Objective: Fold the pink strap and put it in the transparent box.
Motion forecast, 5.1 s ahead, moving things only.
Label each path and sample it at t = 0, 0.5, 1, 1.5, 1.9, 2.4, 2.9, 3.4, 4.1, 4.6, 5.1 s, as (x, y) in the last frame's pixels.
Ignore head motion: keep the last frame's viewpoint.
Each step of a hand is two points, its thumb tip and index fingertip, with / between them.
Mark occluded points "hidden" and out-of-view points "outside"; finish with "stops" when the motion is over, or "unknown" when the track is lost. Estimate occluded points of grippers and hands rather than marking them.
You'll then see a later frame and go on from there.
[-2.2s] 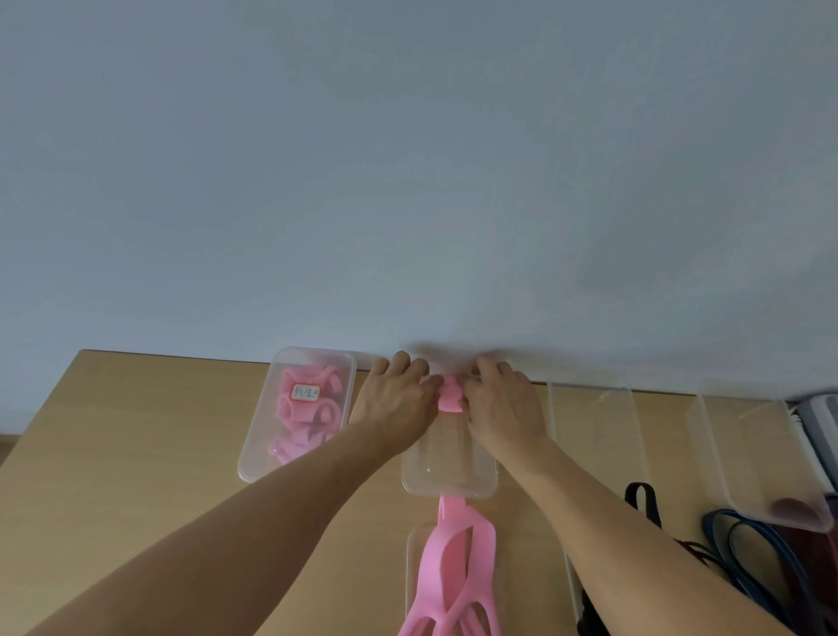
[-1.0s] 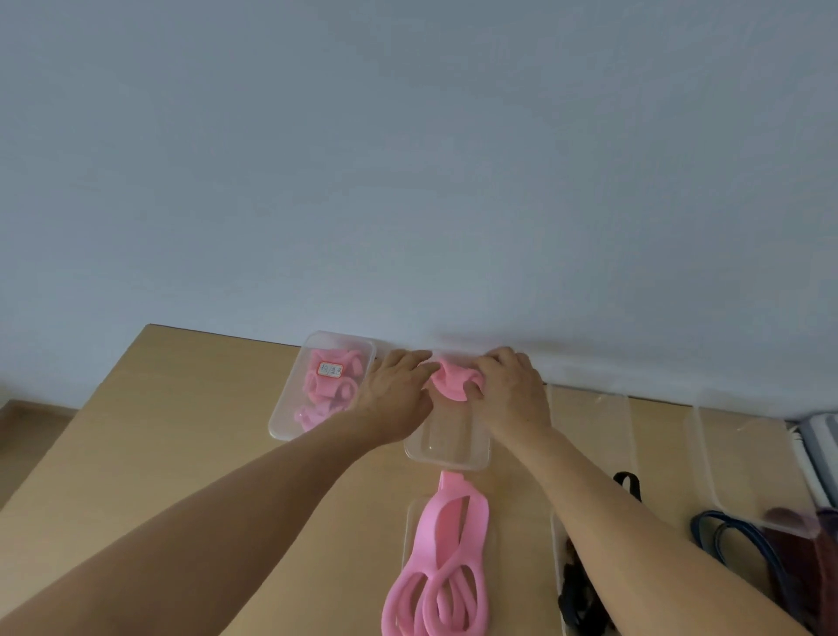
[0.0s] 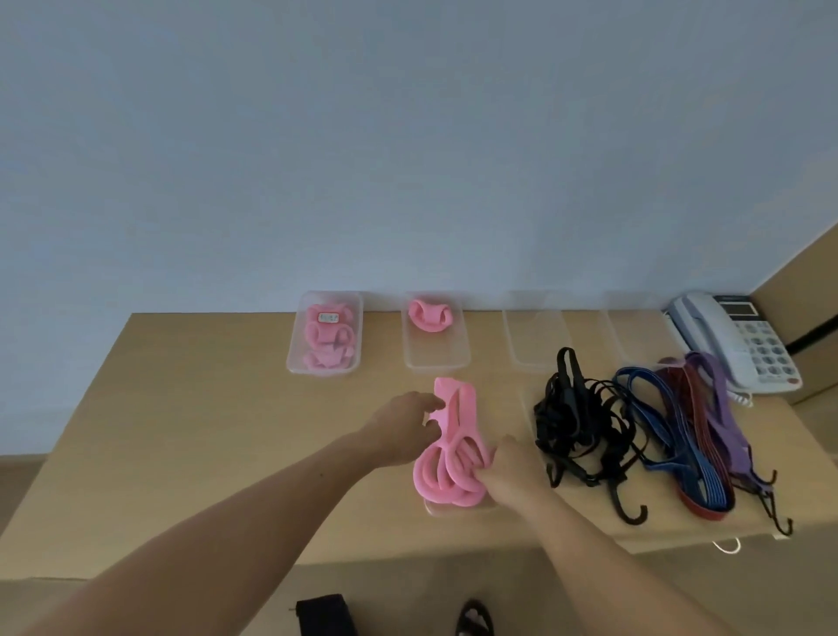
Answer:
pink figure-eight strap: (452, 443) (454, 415) (454, 370) (455, 376) (467, 368) (470, 373) (461, 361) (464, 355) (475, 338) (448, 327) (469, 346)
left hand: (433, 422)/(441, 399) (465, 397)/(469, 364) (462, 292)/(458, 296) (457, 253)/(453, 291) (466, 230)/(479, 259) (485, 244)/(477, 255) (473, 268)/(475, 279) (466, 268)/(464, 255) (480, 254)/(484, 269) (488, 259)/(472, 248) (481, 269)/(465, 268)
right hand: (478, 463)/(492, 464) (488, 396)/(481, 395) (515, 258)/(505, 266) (480, 241)/(479, 245) (489, 209)/(489, 212) (500, 215)/(492, 227) (485, 250)/(488, 249) (480, 249)/(488, 245) (494, 248)/(488, 240) (498, 243)/(487, 238) (493, 251)/(485, 247)

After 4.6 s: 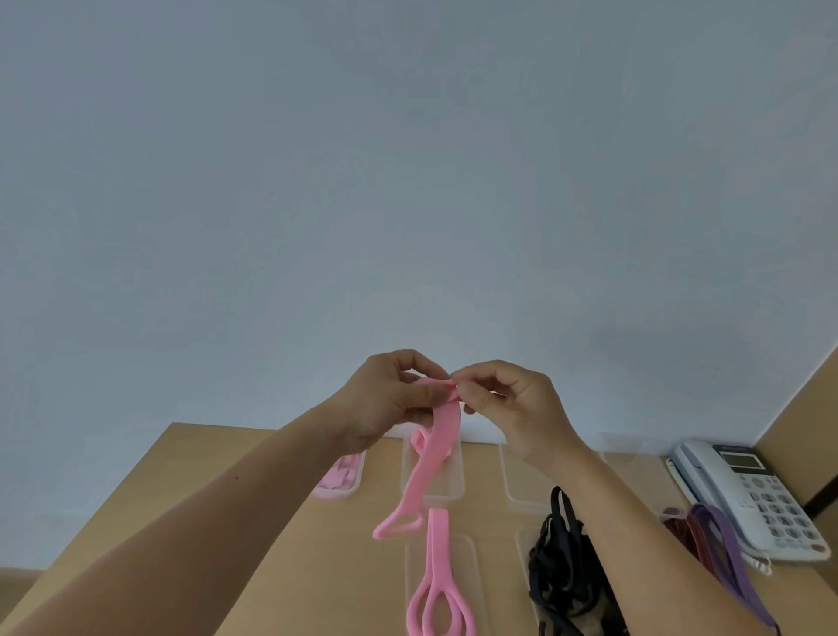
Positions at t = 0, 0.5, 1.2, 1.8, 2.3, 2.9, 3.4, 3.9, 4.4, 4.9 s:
pink figure-eight strap: (433, 452) (450, 472) (445, 462) (439, 444) (435, 441) (438, 444) (428, 438) (434, 436) stops
left hand: (452, 395)/(444, 386) (449, 403)/(440, 402) (450, 423)/(447, 401) (446, 419)/(438, 412) (435, 407)/(434, 394) (441, 413)/(434, 403) (429, 407)/(429, 385) (434, 424)/(432, 415) (443, 411)/(440, 397) (439, 435)/(441, 407)
right hand: (461, 384)/(453, 380) (458, 389)/(452, 386) (466, 391)/(464, 386) (451, 400)/(456, 389) (454, 397)/(455, 390) (450, 407)/(460, 396) (445, 402)/(451, 390) (446, 404)/(443, 385) (443, 427)/(445, 391) (446, 415)/(447, 401)

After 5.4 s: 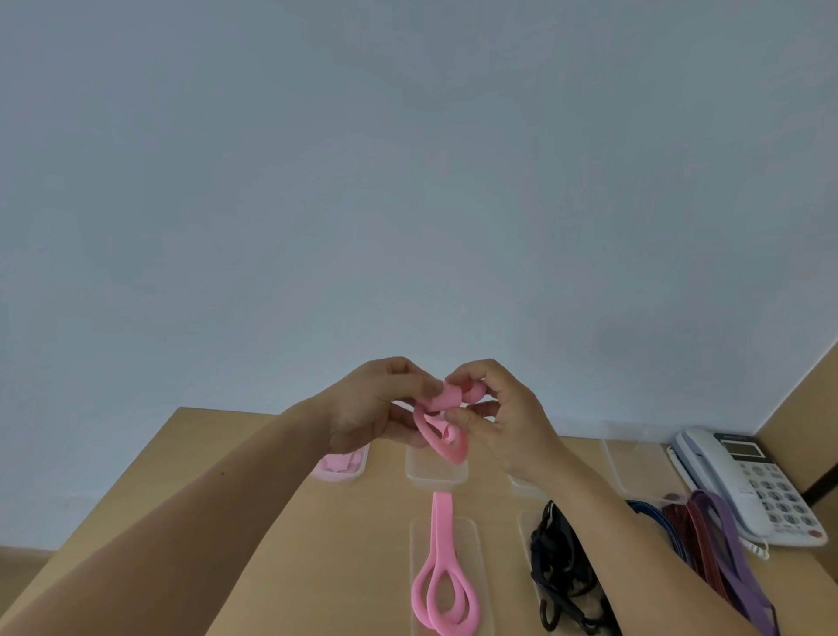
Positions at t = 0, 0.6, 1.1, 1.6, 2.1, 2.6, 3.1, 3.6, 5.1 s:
pink figure-eight strap: (445, 413) (446, 409) (449, 400) (444, 382) (446, 390) (446, 397) (433, 405) (406, 419) (444, 447)
left hand: (441, 392)/(441, 395) (436, 414)/(445, 375) (443, 384)/(444, 398) (444, 407)/(436, 369) (421, 396)/(421, 382) (437, 401)/(433, 352) (427, 396)/(439, 378) (399, 405)/(416, 396) (446, 433)/(444, 445)
right hand: (449, 413)/(449, 384) (448, 401)/(449, 400) (445, 410)/(445, 381) (447, 394)/(447, 368) (450, 379)/(445, 379) (445, 387)/(443, 385) (460, 397)/(447, 383) (426, 408)/(430, 410) (450, 437)/(445, 437)

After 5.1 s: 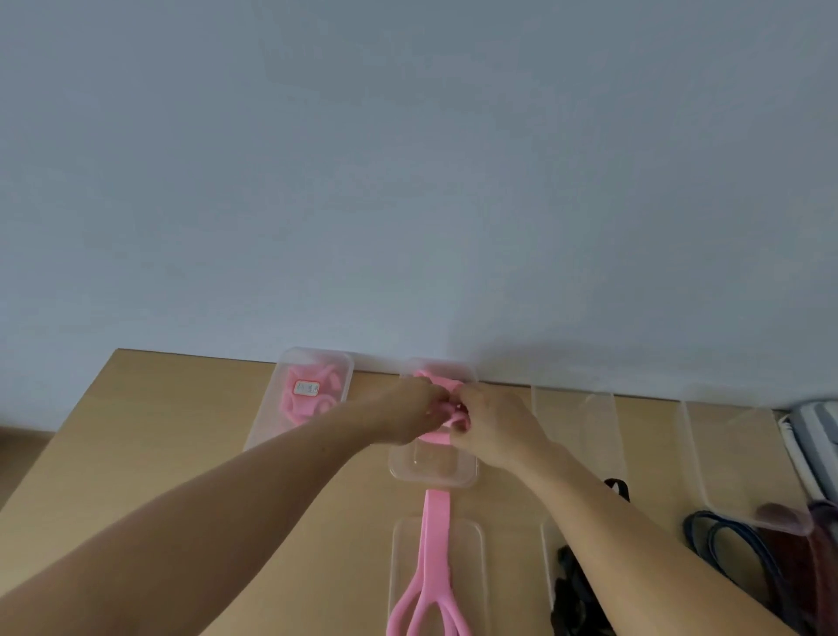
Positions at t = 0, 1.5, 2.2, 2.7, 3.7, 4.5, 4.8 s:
pink figure-eight strap: (445, 422) (436, 419) (412, 457) stops
pink figure-eight strap: (433, 577) (433, 577) (433, 577) (432, 573) (404, 630) outside outside
left hand: (447, 409)/(445, 421) (424, 414)/(432, 382) (397, 513)/(409, 459) (380, 604)/(403, 552) (363, 542)/(361, 547) outside/(375, 627) (337, 619)/(356, 618)
right hand: (449, 423)/(445, 415) (446, 407)/(451, 406) (432, 507)/(432, 490) outside (458, 538)/(435, 536) (416, 589)/outside (405, 613)/(382, 624)

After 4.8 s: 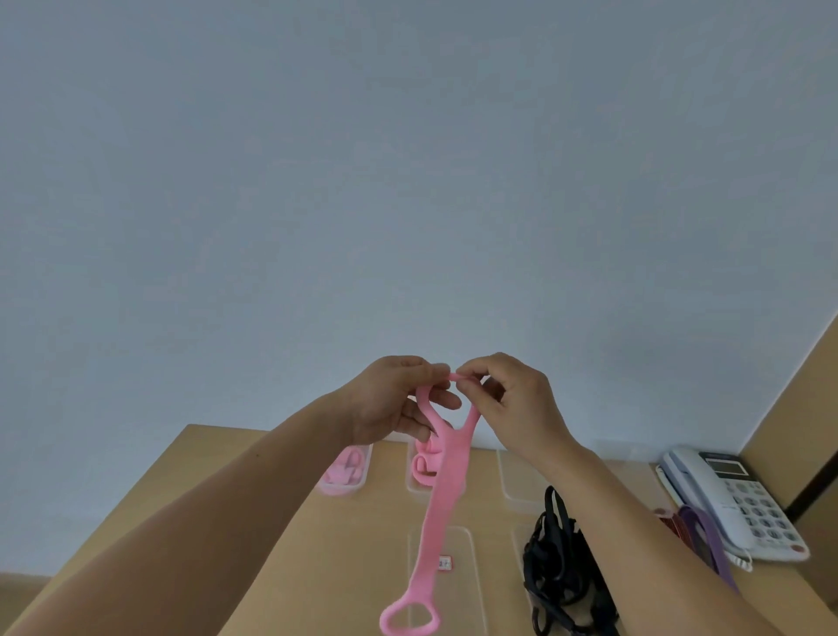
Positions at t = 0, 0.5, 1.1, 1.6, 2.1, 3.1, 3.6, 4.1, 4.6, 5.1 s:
pink figure-eight strap: (444, 498) (437, 477) (458, 490) (452, 451) (453, 494) (447, 492) (443, 466) (432, 459) (442, 451) (439, 457)
left hand: (446, 374)/(446, 391) (443, 386)/(435, 383) (447, 386)/(443, 392) (446, 387)/(447, 393) (445, 384)/(440, 398) (446, 398)/(443, 393) (446, 398)/(452, 404) (438, 393)/(439, 369) (444, 390)/(442, 386) (451, 391)/(447, 388)
right hand: (461, 382)/(456, 378) (449, 382)/(454, 383) (453, 379)/(454, 375) (468, 357)/(472, 392) (455, 369)/(445, 359) (455, 392)/(455, 385) (457, 392)/(454, 399) (455, 382)/(457, 381) (457, 385)/(457, 378) (458, 395)/(453, 382)

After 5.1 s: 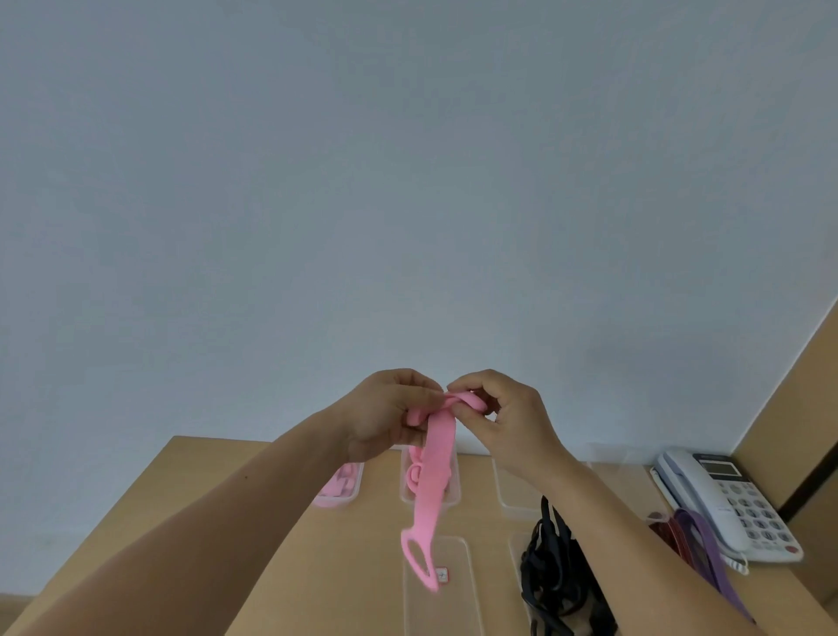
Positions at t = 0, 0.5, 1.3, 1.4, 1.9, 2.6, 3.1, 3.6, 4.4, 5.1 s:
pink figure-eight strap: (435, 469) (435, 469) (431, 459) (431, 464) (439, 444) (435, 442) (441, 435) (430, 436) (442, 439) (443, 431)
left hand: (446, 403)/(442, 400) (439, 412)/(434, 379) (439, 411)/(435, 388) (442, 412)/(437, 384) (450, 403)/(444, 415) (438, 428)/(439, 391) (441, 419)/(456, 417) (436, 426)/(436, 399) (435, 426)/(439, 411) (447, 414)/(444, 417)
right hand: (454, 406)/(448, 393) (452, 396)/(452, 392) (451, 399)/(453, 375) (451, 397)/(450, 388) (450, 405)/(453, 391) (450, 409)/(453, 406) (453, 418)/(450, 400) (439, 404)/(437, 401) (449, 418)/(448, 395) (449, 436)/(450, 405)

